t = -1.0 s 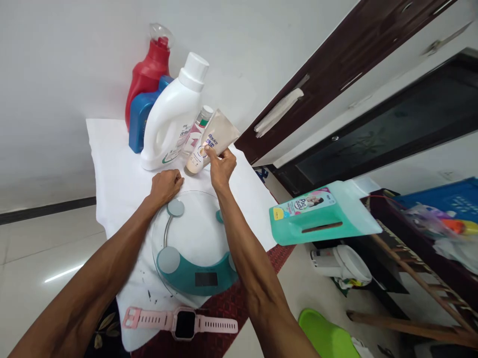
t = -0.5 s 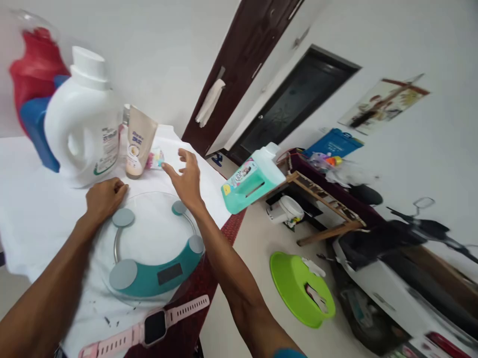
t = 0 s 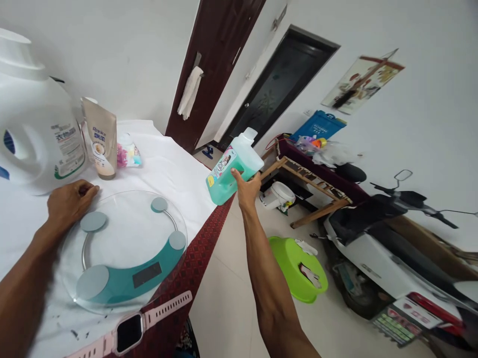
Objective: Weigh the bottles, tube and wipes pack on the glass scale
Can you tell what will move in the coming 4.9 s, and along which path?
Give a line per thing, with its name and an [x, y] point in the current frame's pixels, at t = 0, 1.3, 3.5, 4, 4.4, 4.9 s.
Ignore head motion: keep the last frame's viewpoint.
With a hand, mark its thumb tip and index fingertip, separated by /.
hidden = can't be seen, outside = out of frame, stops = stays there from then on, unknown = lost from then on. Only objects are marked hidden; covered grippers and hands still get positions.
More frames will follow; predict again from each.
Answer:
beige Rejoice tube: [102, 138] [102, 138] [102, 138] [99, 143] [99, 177] [121, 212]
translucent green detergent bottle: [234, 167] [137, 184] [145, 125] stops
right hand: [234, 168]/[248, 168] [141, 197]/[171, 210] [145, 120]/[152, 128] [102, 137]/[110, 148] [118, 171]/[131, 180] [143, 224]/[149, 210]

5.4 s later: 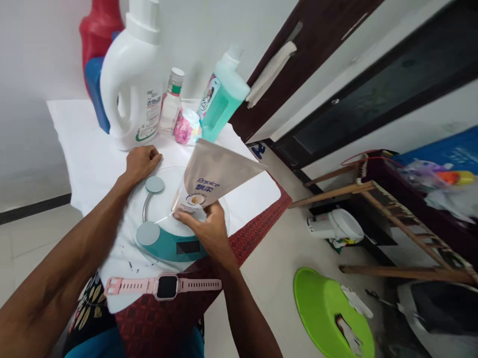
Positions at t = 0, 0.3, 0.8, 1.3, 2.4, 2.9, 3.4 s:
beige Rejoice tube: [209, 181] [251, 177] [307, 174] [303, 176] [313, 171] stops
translucent green detergent bottle: [222, 97] [222, 97] [222, 97] [222, 97] [235, 124] [270, 161] [230, 170]
right hand: [175, 215]/[186, 198] [213, 196]/[223, 192] [276, 182]/[287, 187] [271, 182]/[291, 186] [245, 119]/[244, 139] [287, 168]/[282, 198] [239, 194]/[238, 214]

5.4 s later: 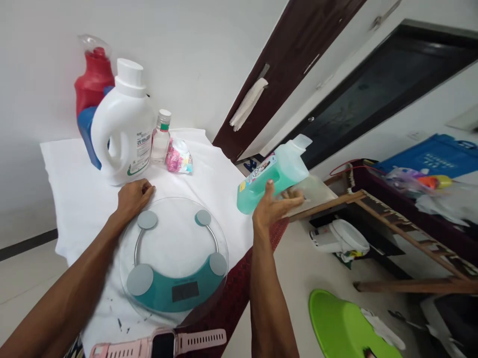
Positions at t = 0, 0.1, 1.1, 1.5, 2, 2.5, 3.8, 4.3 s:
colorful wet wipes pack: [179, 157] [179, 157] [197, 178] [181, 243] [189, 263] [194, 240] [267, 228] [264, 226]
left hand: [152, 188]/[149, 192] [152, 188]/[150, 193] [151, 190]/[151, 194] [141, 191]/[141, 196] [187, 268]/[172, 241] [217, 263]/[198, 228] [260, 236]/[273, 211] [162, 161]/[130, 129]
right hand: [271, 178]/[291, 182] [254, 178]/[294, 177] [197, 192]/[208, 188] [170, 271]/[206, 232] outside/[251, 333] [239, 258]/[230, 263] [249, 261]/[248, 276] [247, 259]/[247, 279]

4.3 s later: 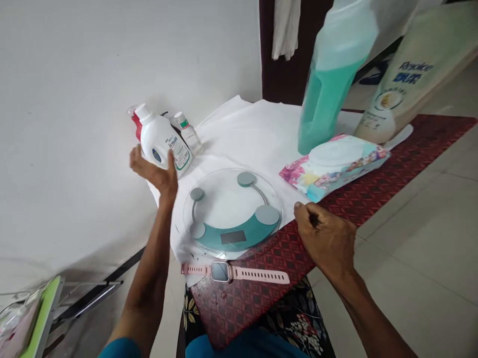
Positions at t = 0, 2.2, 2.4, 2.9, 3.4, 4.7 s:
white detergent bottle: [163, 141] [199, 160] [201, 150] [271, 81] [285, 83] [284, 83]
blue plastic bottle: [158, 154] [158, 154] [158, 154] [158, 154] [158, 154] [152, 141]
left hand: [176, 152]/[149, 145] [198, 182]/[195, 205] [193, 153]/[186, 181] [259, 70]/[250, 103] [260, 91]/[252, 112] [161, 151]/[151, 150]
right hand: [296, 205]/[306, 227] [298, 203]/[307, 222] [300, 201]/[305, 221] [309, 198]/[311, 220] [305, 198]/[309, 221] [299, 199]/[311, 225]

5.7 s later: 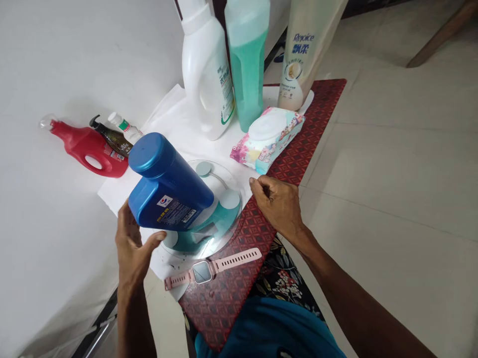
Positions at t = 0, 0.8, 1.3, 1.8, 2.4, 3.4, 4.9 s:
blue plastic bottle: [170, 189] [158, 102] [183, 93] [183, 97] stops
small clear bottle with white cap: [127, 129] [127, 129] [127, 129] [134, 133] [140, 155] [224, 113] [224, 113]
left hand: [168, 228]/[143, 196] [165, 124]/[153, 124] [198, 110]/[189, 111] [143, 135]/[124, 129] [160, 161]/[139, 153] [180, 211]/[154, 183] [147, 135]/[129, 141]

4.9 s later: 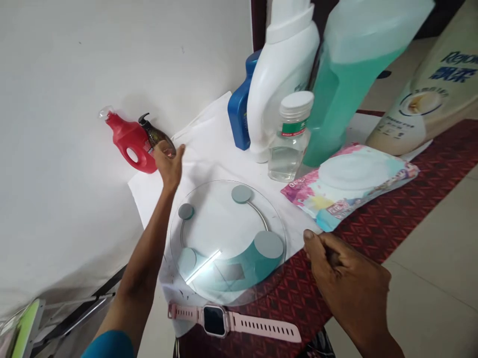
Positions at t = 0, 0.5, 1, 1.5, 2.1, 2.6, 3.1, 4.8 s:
dark pump bottle: [158, 138] [161, 136] [166, 153] [202, 217] [204, 217] [205, 204] [231, 134] [228, 139]
red detergent bottle: [131, 142] [131, 142] [131, 142] [131, 142] [131, 142] [131, 142] [131, 142] [95, 193]
left hand: [188, 141]/[168, 142] [171, 138]/[156, 140] [184, 159]/[166, 154] [226, 233]/[198, 206] [197, 250]/[171, 193] [223, 226]/[201, 204] [244, 151]/[225, 140] [92, 197]/[95, 222]
right hand: [305, 232]/[318, 266] [304, 229]/[313, 260] [303, 230]/[311, 260] [307, 237]/[323, 268] [306, 237]/[322, 268] [310, 235]/[323, 264] [319, 233]/[333, 265] unknown

